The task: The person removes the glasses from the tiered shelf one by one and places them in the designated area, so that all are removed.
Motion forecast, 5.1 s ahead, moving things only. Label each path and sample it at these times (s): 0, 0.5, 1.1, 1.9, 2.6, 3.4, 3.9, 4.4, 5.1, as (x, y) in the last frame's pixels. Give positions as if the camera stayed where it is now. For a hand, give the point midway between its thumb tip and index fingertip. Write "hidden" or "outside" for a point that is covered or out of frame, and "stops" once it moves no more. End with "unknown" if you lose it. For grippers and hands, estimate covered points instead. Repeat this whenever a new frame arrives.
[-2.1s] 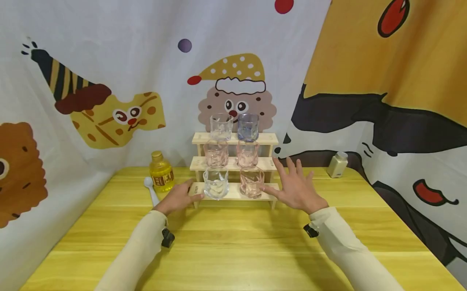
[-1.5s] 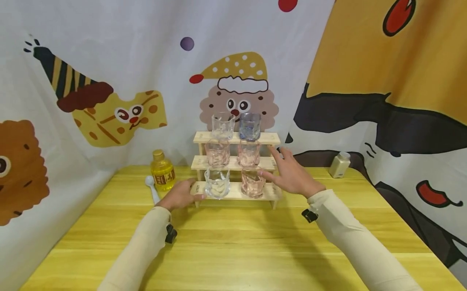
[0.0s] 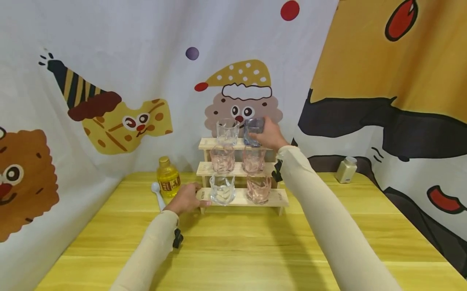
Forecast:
blue-gray glass: (254, 133) (254, 133) (258, 131) (287, 131) (305, 141) (298, 169) (294, 175) stops
right hand: (257, 125) (256, 125) (260, 124) (291, 123) (309, 133) (301, 163) (296, 170) (294, 171) (295, 162)

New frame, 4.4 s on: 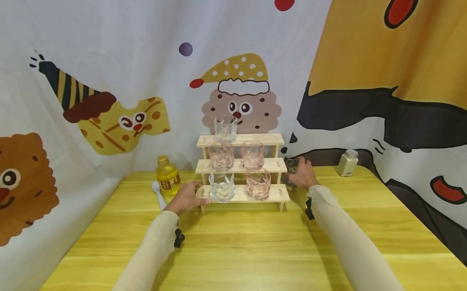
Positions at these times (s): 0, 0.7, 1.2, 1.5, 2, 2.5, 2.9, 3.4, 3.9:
clear glass: (225, 129) (225, 129) (225, 129) (225, 129) (225, 129) (224, 128) (225, 130) (226, 126) (245, 122)
right hand: (294, 166) (294, 157) (277, 136) (262, 131) (238, 123) (228, 122) (228, 123) (227, 118) (247, 114)

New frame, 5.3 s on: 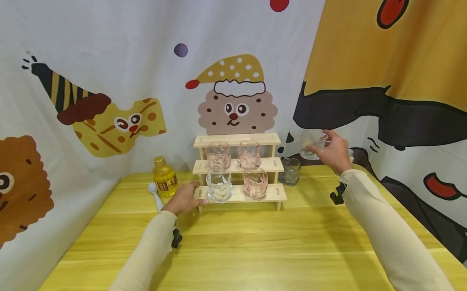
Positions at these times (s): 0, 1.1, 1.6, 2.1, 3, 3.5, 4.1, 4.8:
clear glass: (313, 145) (314, 172) stops
right hand: (318, 138) (320, 167) (317, 170) (317, 169) (311, 157) (277, 149) (252, 148) (250, 149)

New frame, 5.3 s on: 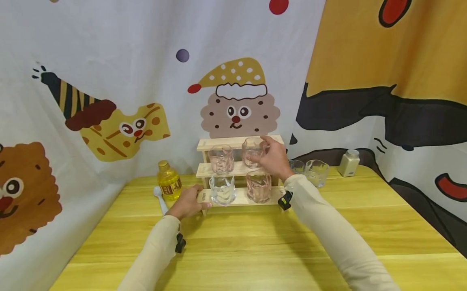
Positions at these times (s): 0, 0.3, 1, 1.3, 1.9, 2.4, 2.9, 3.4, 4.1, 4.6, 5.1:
pink glass: (253, 153) (265, 150) (321, 152) (338, 160) (342, 175) (340, 178) stops
right hand: (256, 145) (268, 143) (326, 147) (343, 153) (348, 169) (345, 174) (343, 172) (345, 172) (312, 152) (260, 152) (227, 153)

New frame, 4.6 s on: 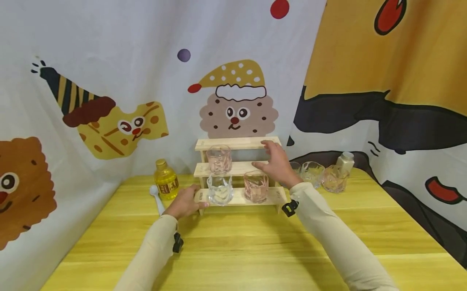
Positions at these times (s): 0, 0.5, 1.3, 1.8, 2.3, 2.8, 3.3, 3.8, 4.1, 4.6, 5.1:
pink glass: (220, 159) (220, 160) (218, 161) (217, 160) (232, 150) (278, 153) (301, 176) (300, 191) (298, 195) stops
right hand: (258, 152) (226, 152) (219, 152) (218, 152) (230, 143) (278, 147) (303, 169) (301, 187) (300, 191) stops

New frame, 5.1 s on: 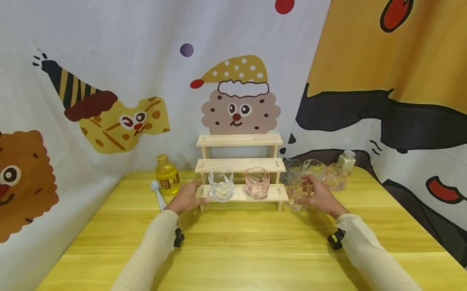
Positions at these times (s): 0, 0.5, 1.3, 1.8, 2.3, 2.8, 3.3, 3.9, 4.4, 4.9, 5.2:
pink glass: (257, 183) (257, 183) (258, 182) (256, 183) (267, 184) (280, 191) (300, 201) (328, 201) (324, 194) stops
right hand: (299, 190) (297, 177) (258, 177) (256, 179) (264, 181) (278, 190) (302, 200) (329, 196) (323, 189) (324, 190) (324, 186)

